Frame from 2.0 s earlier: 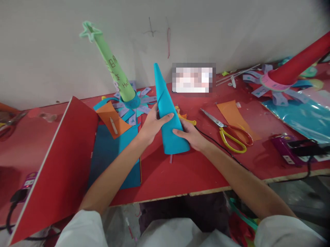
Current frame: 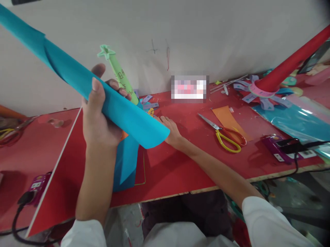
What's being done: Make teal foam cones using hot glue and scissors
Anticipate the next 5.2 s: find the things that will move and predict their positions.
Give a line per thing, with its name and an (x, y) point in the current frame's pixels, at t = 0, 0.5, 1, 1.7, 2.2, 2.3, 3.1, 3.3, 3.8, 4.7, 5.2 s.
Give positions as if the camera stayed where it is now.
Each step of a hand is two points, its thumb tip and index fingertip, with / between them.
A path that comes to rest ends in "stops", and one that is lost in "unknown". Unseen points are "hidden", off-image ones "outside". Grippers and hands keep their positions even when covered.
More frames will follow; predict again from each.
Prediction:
teal foam cone: (98, 93) (109, 94) (119, 93) (132, 95) (140, 98) (140, 99) (155, 117) (154, 117) (154, 118) (149, 115) (146, 112)
scissors with yellow and red handles: (222, 132) (222, 132) (222, 132) (220, 130) (219, 132) (219, 132) (218, 130) (220, 127) (228, 123) (186, 124) (188, 123)
yellow hot glue gun: hidden (191, 116) (234, 116) stops
left hand: (95, 74)/(103, 68) (113, 80)/(114, 79) (131, 86)/(130, 78) (148, 94)/(145, 87) (157, 99)/(150, 89) (156, 98)/(150, 89) (158, 101)/(158, 105) (158, 102)/(157, 106) (158, 103)/(158, 104) (153, 100)/(153, 104) (149, 99)/(150, 101)

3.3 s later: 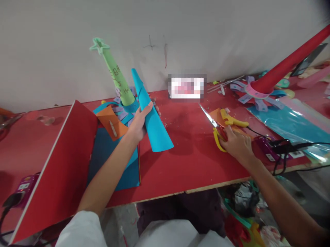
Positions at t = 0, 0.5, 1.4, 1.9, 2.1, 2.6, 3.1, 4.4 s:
teal foam cone: (150, 117) (151, 117) (146, 115) (142, 112) (142, 111) (148, 113) (151, 119) (155, 126)
scissors with yellow and red handles: (217, 128) (223, 123) (183, 125) (184, 123) (188, 121) (185, 121) stops
left hand: (154, 101)/(153, 105) (155, 103)/(155, 104) (149, 99)/(149, 103) (146, 98)/(146, 100) (146, 98)/(147, 100) (152, 100)/(153, 104) (155, 103)/(153, 101) (161, 113)/(158, 110)
right hand: (220, 137)/(225, 134) (218, 135)/(223, 134) (176, 132)/(181, 137) (181, 133)/(180, 139) (181, 130)/(182, 135) stops

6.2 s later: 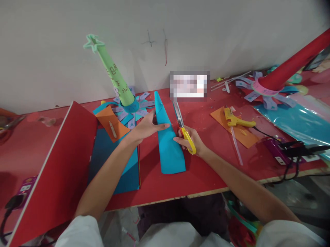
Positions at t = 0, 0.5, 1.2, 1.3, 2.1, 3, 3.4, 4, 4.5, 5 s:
teal foam cone: (168, 137) (166, 132) (155, 113) (150, 110) (136, 89) (151, 118) (158, 114) (157, 113) (146, 99) (136, 71)
scissors with yellow and red handles: (182, 126) (184, 124) (186, 123) (186, 123) (180, 126) (205, 117) (205, 119) (203, 121) (201, 119) (181, 130)
left hand: (171, 126)/(167, 113) (172, 132)/(170, 121) (158, 116)/(157, 109) (154, 114)/(153, 106) (128, 94)/(125, 83) (149, 123)/(151, 107) (156, 111)/(155, 109) (156, 110)/(151, 117) (141, 97)/(137, 98) (122, 76)/(120, 68)
right hand: (170, 140)/(181, 136) (173, 136)/(183, 135) (179, 130)/(184, 137) (182, 130)/(183, 137) (183, 134)/(176, 140) (185, 127)/(189, 129) (184, 126)/(191, 128) (183, 127)/(191, 127) (187, 126)/(189, 130) (176, 140)/(171, 134)

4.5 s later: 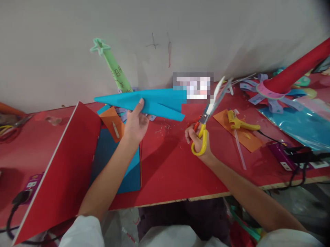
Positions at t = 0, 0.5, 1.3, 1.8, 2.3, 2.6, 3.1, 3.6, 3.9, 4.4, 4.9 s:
teal foam cone: (150, 101) (140, 73) (149, 75) (157, 78) (163, 84) (166, 86) (165, 84) (163, 86) stops
scissors with yellow and red handles: (204, 121) (183, 132) (178, 134) (179, 133) (180, 132) (182, 132) stops
left hand: (145, 99)/(141, 100) (127, 79)/(125, 71) (142, 82)/(136, 80) (151, 83)/(142, 80) (159, 87)/(147, 82) (163, 88)/(156, 88) (163, 89)/(155, 90) (164, 90)/(156, 91) (167, 91)/(157, 91) (164, 91)/(158, 92) (164, 92)/(156, 90)
right hand: (189, 128)/(191, 132) (179, 142)/(173, 136) (173, 143)/(173, 138) unknown

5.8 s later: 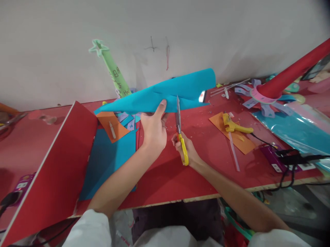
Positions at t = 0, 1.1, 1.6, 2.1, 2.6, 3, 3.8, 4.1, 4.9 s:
teal foam cone: (162, 96) (164, 99) (167, 102) (167, 104) (166, 106) (158, 106) (144, 94) (147, 90) (145, 98)
scissors with yellow and red handles: (179, 132) (181, 131) (184, 130) (184, 129) (186, 127) stops
left hand: (169, 98)/(159, 95) (174, 102)/(164, 101) (176, 104)/(166, 107) (178, 106)/(168, 109) (180, 107)/(169, 111) (179, 106)/(168, 109) (161, 95)/(151, 93) (166, 100)/(155, 90) (147, 86)/(150, 89)
right hand: (176, 141)/(173, 142) (178, 140)/(174, 142) (176, 140)/(178, 144) (179, 139)/(174, 139) (181, 137)/(178, 141) (181, 134)/(182, 142) stops

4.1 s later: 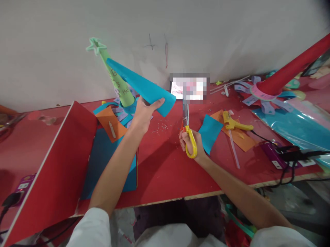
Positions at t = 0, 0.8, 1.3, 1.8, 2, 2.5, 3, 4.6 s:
teal foam cone: (145, 89) (144, 96) (146, 90) (161, 106) (166, 112) (167, 118) (169, 135) (152, 116)
scissors with yellow and red handles: (187, 125) (186, 125) (185, 127) (193, 123) (200, 120) (206, 120) (198, 123) (180, 129)
left hand: (165, 99)/(154, 89) (145, 84)/(149, 88) (157, 97)/(158, 87) (165, 100)/(165, 96) (171, 108)/(169, 105) (175, 134)/(174, 130) (168, 144)/(179, 121) (155, 133)/(157, 104)
right hand: (182, 131)/(184, 139) (183, 133)/(181, 140) (182, 135)/(180, 141) (175, 134)/(184, 135) (179, 129)/(188, 133) (184, 127)/(191, 130) (177, 132)/(185, 134) (173, 138)/(184, 137)

